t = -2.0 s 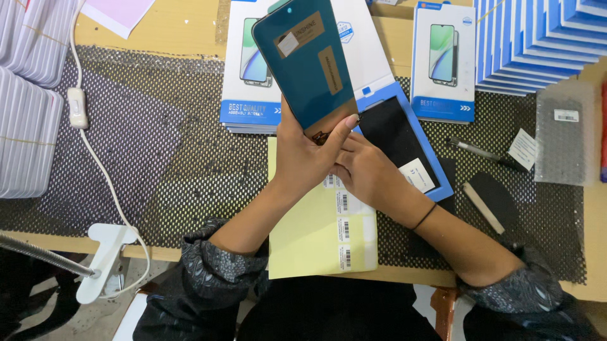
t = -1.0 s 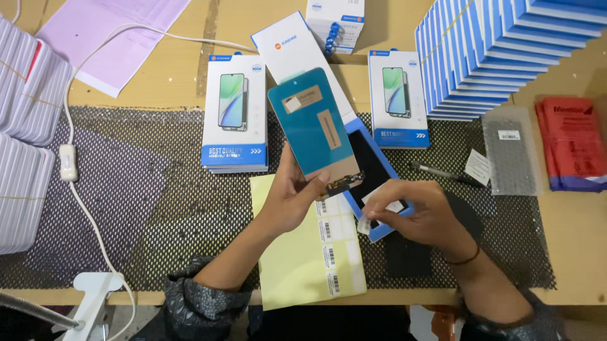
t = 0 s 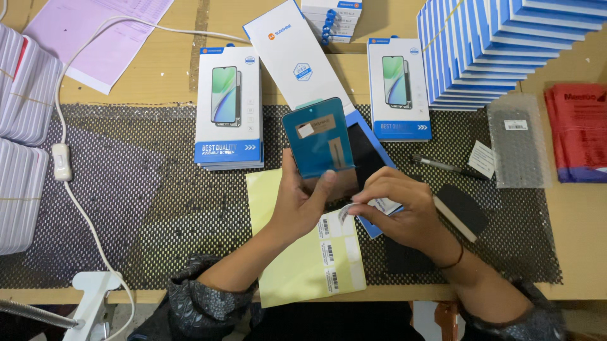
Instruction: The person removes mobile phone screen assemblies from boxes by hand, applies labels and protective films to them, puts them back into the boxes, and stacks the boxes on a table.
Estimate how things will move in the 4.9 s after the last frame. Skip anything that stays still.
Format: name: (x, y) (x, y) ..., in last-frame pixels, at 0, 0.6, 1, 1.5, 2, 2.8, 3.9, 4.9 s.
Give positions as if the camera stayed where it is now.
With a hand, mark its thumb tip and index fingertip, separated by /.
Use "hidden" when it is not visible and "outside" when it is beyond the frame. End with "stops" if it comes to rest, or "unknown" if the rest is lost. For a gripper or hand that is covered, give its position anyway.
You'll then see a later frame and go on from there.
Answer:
phone screen assembly: (322, 152) (330, 166) (326, 172) (342, 174) (370, 202) (431, 149) (360, 178) (354, 187)
small barcode label: (345, 212) (329, 196) (327, 197) (339, 198) hidden hidden hidden hidden
white alcohol swab packet: (384, 204) (384, 204) (384, 204) hidden hidden (383, 200) (349, 187) (348, 197)
black Sunshine insert card: (408, 254) (408, 254) (408, 254) (408, 254) (408, 254) (408, 254) (408, 254) (423, 220)
left hand: (331, 174)/(316, 143) (298, 175)/(325, 168) (294, 190)/(318, 161) (303, 185)/(334, 167) (360, 217)/(372, 176) (377, 213)/(370, 184) (351, 193)/(340, 168) (346, 203)/(352, 184)
right hand: (348, 206)/(352, 199) (333, 197)/(345, 177) (341, 189)/(369, 163) (340, 202)/(345, 169) (386, 188)/(372, 160) (454, 121)/(466, 92) (351, 158)/(355, 126) (423, 197)/(427, 176)

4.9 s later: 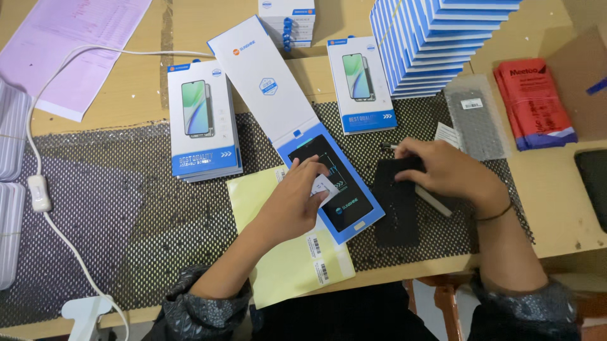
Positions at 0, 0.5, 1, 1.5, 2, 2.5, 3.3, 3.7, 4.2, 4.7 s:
blue and white screen box with green sticker: (300, 137) (300, 137) (300, 137) (300, 137) (300, 137) (300, 137) (300, 137) (304, 141) (328, 187) (233, 121)
white alcohol swab packet: (324, 189) (270, 148) (311, 168) (305, 162) (312, 167) (319, 168) (317, 164) (319, 166) hidden hidden
black Sunshine insert card: (397, 202) (360, 149) (334, 183) (337, 172) (337, 190) (333, 190) (333, 190) (333, 190) hidden hidden
left hand: (325, 196)/(328, 177) (275, 147)/(259, 130) (314, 172)/(293, 145) (308, 164)/(291, 144) (313, 168)/(304, 149) (321, 172)/(319, 152) (289, 151)/(293, 130) (277, 153)/(254, 125) (304, 169)/(290, 164) (218, 134)/(206, 96)
right hand: (396, 181)/(397, 161) (370, 122)/(365, 97) (328, 160)/(312, 131) (329, 154)/(310, 123) (322, 161)/(304, 139) (338, 147)/(327, 143) (315, 171)/(332, 164) (348, 125)/(335, 142) (333, 161)/(344, 161) (331, 157)/(316, 143)

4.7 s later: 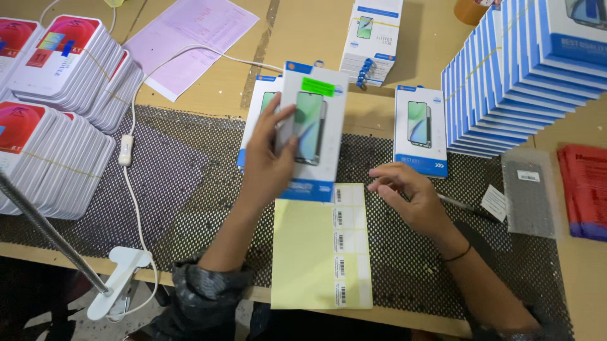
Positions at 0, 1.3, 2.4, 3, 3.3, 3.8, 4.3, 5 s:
blue and white screen box with green sticker: (311, 133) (272, 118) stops
blue and white screen box: (420, 131) (354, 215) (358, 162) (366, 227) stops
black Sunshine insert card: hidden hidden (397, 196) (422, 185) stops
phone screen assembly: hidden hidden (358, 215) (358, 215) (358, 216) (361, 214) (398, 172) (357, 138)
clear printed protective film: hidden hidden (357, 213) (357, 213) (357, 215) (361, 213) (398, 173) (369, 190)
left hand: (292, 141)/(295, 107) (340, 164)/(339, 155) (340, 165)/(335, 153) (332, 258)/(338, 163) (334, 258)/(337, 162) (334, 258)/(338, 161) (377, 215)/(378, 167) (359, 198)/(336, 158)
right hand: (381, 188)/(370, 171) (340, 278)/(335, 251) (408, 167)/(398, 163) (359, 193)/(360, 171) (343, 193)/(359, 175) (353, 184)/(370, 172) (430, 155)/(434, 139) (395, 218)/(396, 217)

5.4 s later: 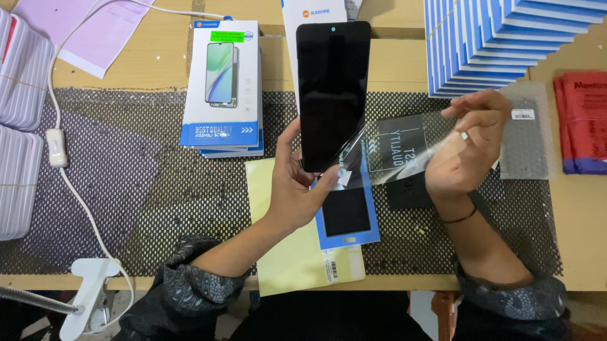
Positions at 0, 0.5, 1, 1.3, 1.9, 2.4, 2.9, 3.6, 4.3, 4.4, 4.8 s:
phone screen assembly: (333, 95) (338, 97) (343, 103) (342, 103) (337, 106) (314, 92) (344, 102) (372, 184) (373, 183) (373, 183) (362, 192)
clear printed protective film: (398, 152) (401, 153) (397, 157) (391, 157) (389, 158) (348, 178) (386, 141) (379, 184) (382, 165) (382, 166) (369, 180)
left hand: (339, 170)/(306, 120) (341, 178)/(305, 125) (340, 179)/(309, 130) (338, 179)/(302, 128) (335, 181)/(297, 130) (330, 171)/(287, 122) (330, 163)/(318, 115) (322, 174)/(350, 160) (325, 161)/(355, 157) (320, 159)/(351, 155) (314, 150)/(344, 157)
right hand: (466, 136)/(455, 128) (458, 137)/(454, 128) (445, 134)/(443, 126) (446, 130)/(438, 128) (437, 133)/(430, 133) (386, 200)/(385, 197) (461, 132)/(451, 133) (441, 191)/(433, 180) (449, 144)/(446, 147) (451, 151)/(448, 153) (437, 186)/(434, 188)

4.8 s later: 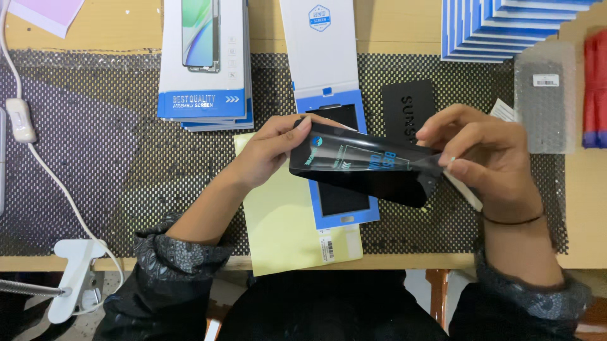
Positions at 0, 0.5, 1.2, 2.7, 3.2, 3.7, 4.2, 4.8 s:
phone screen assembly: (362, 170) (367, 168) (372, 125) (371, 97) (376, 93) (468, 100) (521, 86) (411, 157)
clear printed protective film: (370, 156) (373, 148) (382, 133) (400, 132) (378, 93) (466, 99) (520, 86) (411, 157)
left hand: (308, 122)/(343, 130) (308, 118)/(335, 130) (308, 113)/(336, 107) (334, 152)/(336, 89) (345, 157)/(329, 104) (412, 163)/(408, 112) (413, 168)/(401, 175) (407, 112)/(401, 85)
right hand: (448, 163)/(444, 165) (443, 151)/(443, 157) (471, 134)/(466, 131) (465, 121)/(473, 120) (446, 110)/(440, 77) (514, 87)/(492, 68) (571, 62)/(571, 29) (426, 126)/(426, 102)

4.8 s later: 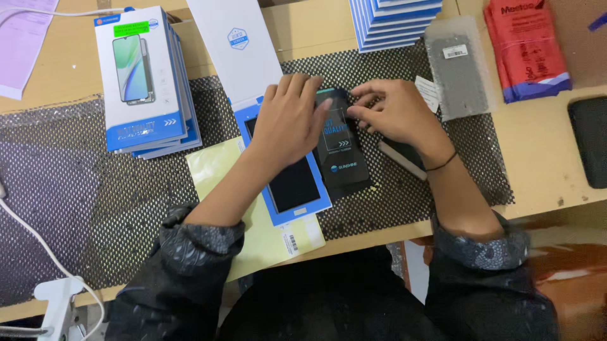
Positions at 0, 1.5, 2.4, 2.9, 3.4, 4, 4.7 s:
clear printed protective film: (339, 142) (349, 147) (349, 147) (346, 141) (347, 144) (340, 130) (330, 134)
black squeegee with felt edge: (404, 158) (418, 153) (379, 131) (365, 185) (363, 184) (362, 182) (340, 115)
left hand: (328, 104)/(319, 82) (344, 121)/(318, 103) (350, 112)/(319, 102) (333, 102)/(326, 100) (336, 103)/(335, 95) (334, 89)/(327, 90) (327, 151)/(329, 139)
right hand: (353, 113)/(350, 93) (409, 164)/(432, 144) (375, 130)/(378, 132) (380, 195)/(357, 189) (376, 195)/(354, 188) (378, 188)/(356, 183) (348, 120)/(332, 121)

